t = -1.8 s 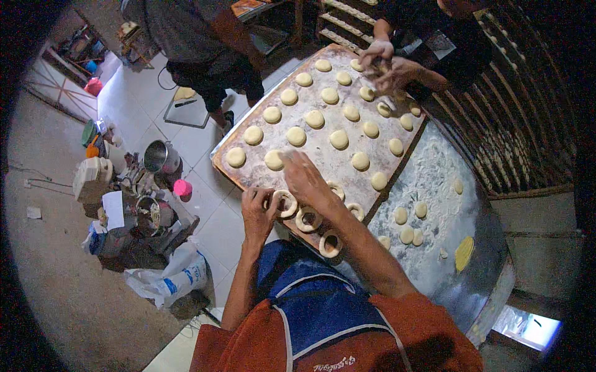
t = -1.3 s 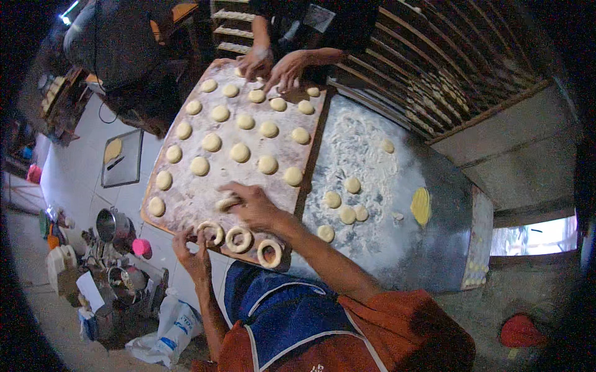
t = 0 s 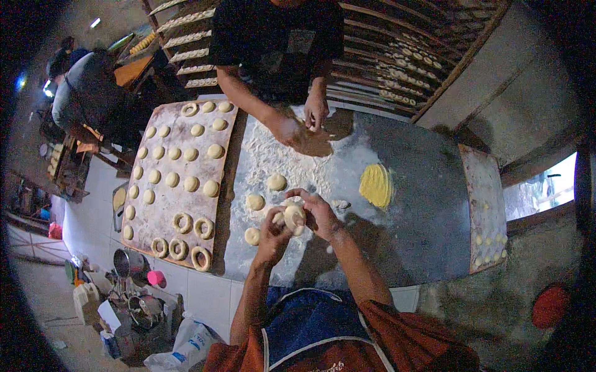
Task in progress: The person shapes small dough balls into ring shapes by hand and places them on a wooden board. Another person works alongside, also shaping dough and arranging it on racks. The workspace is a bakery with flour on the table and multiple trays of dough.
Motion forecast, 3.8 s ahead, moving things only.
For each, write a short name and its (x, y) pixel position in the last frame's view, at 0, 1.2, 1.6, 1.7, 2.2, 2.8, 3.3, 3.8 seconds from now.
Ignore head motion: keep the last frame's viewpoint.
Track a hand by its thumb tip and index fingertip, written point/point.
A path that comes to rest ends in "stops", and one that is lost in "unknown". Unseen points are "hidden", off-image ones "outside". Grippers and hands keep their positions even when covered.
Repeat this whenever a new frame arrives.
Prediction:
pale dough piece: (294, 219) (237, 220) (215, 222) (203, 222) (173, 228) (166, 221) stops
pale dough piece: (252, 236) (252, 236) (252, 236) (252, 236) (252, 236) (252, 236) (278, 232) (287, 227)
left hand: (293, 226)/(285, 209) (221, 208)/(224, 215) (197, 209)/(202, 218) (185, 211)/(192, 221) (160, 219)/(167, 227) (165, 220)/(157, 215) (204, 218)/(196, 208) (287, 228)/(287, 226)
right hand: (301, 194)/(287, 195) (238, 211)/(241, 219) (205, 212)/(213, 225) (197, 213)/(207, 222) (169, 224)/(176, 223) (242, 224)/(243, 208) (276, 235)/(283, 226) (289, 233)/(299, 217)

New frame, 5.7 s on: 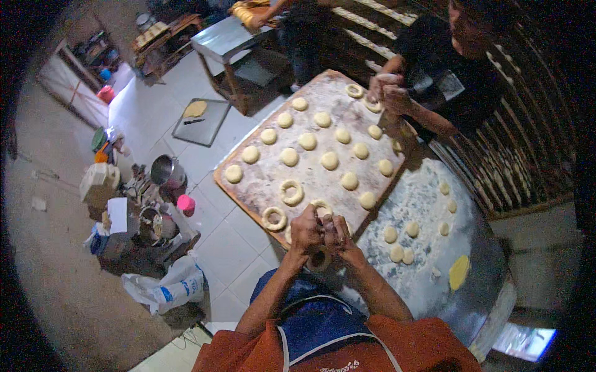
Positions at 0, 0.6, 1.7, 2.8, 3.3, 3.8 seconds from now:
pale dough piece: (323, 219) (261, 197) (235, 183) stops
pale dough piece: (290, 157) (290, 157) (374, 234) (389, 252) stops
pale dough piece: (234, 173) (234, 173) (227, 186) (426, 271) (425, 270) (409, 263)
left hand: (321, 214)/(313, 217) (244, 186)/(244, 186) (233, 183)/(232, 174) (418, 263)/(419, 255) (423, 263)/(418, 258) (396, 241)/(403, 247)
right hand: (322, 218)/(319, 225) (280, 198)/(280, 181) (376, 238)/(381, 231) (424, 279)/(429, 262) (420, 265)/(417, 264) (415, 254)/(402, 254)

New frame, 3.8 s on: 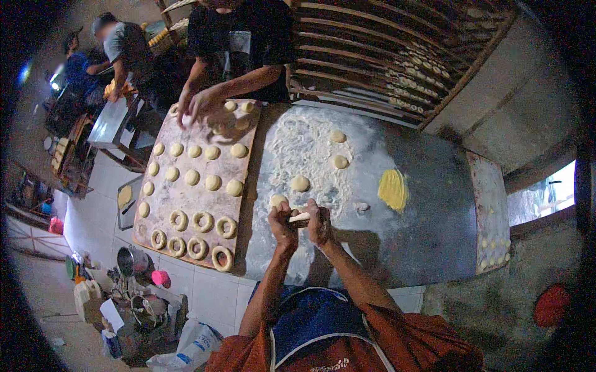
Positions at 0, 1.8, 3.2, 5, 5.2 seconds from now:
pale dough piece: (300, 218) (172, 222) (161, 219) stops
pale dough piece: (143, 209) (143, 209) (303, 230) (225, 233) (200, 238)
left hand: (275, 206)/(290, 207) (162, 218)/(160, 222) (302, 233)/(302, 227) (214, 220)/(223, 223) (197, 226)/(203, 233)
right hand: (304, 205)/(299, 212) (173, 212)/(170, 199) (307, 236)/(317, 225) (221, 224)/(228, 229) (195, 240)/(201, 238)

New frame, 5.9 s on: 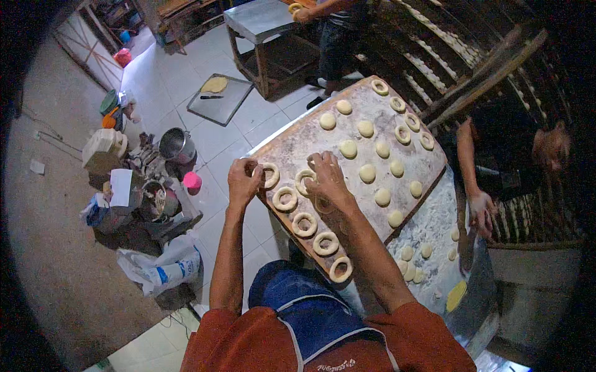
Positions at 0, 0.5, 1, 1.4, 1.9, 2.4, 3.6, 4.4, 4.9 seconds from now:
pale dough piece: (402, 268) (402, 268) (400, 270) (401, 265) (418, 289) (413, 290) (365, 244) (291, 153) (290, 151)
left hand: (262, 167)/(254, 164) (258, 167)/(252, 163) (293, 174)/(287, 167) (340, 199)/(337, 187) (417, 289)/(414, 284) (412, 295)/(414, 282) (354, 226)/(354, 233) (271, 135)/(267, 140) (294, 143)/(294, 133)
right hand: (313, 177)/(315, 160) (349, 227)/(354, 212) (403, 273)/(409, 269) (402, 269)/(406, 270) (415, 292)/(428, 281) (423, 283)/(412, 285) (376, 241)/(366, 242) (304, 167)/(320, 144) (396, 222)/(403, 210)

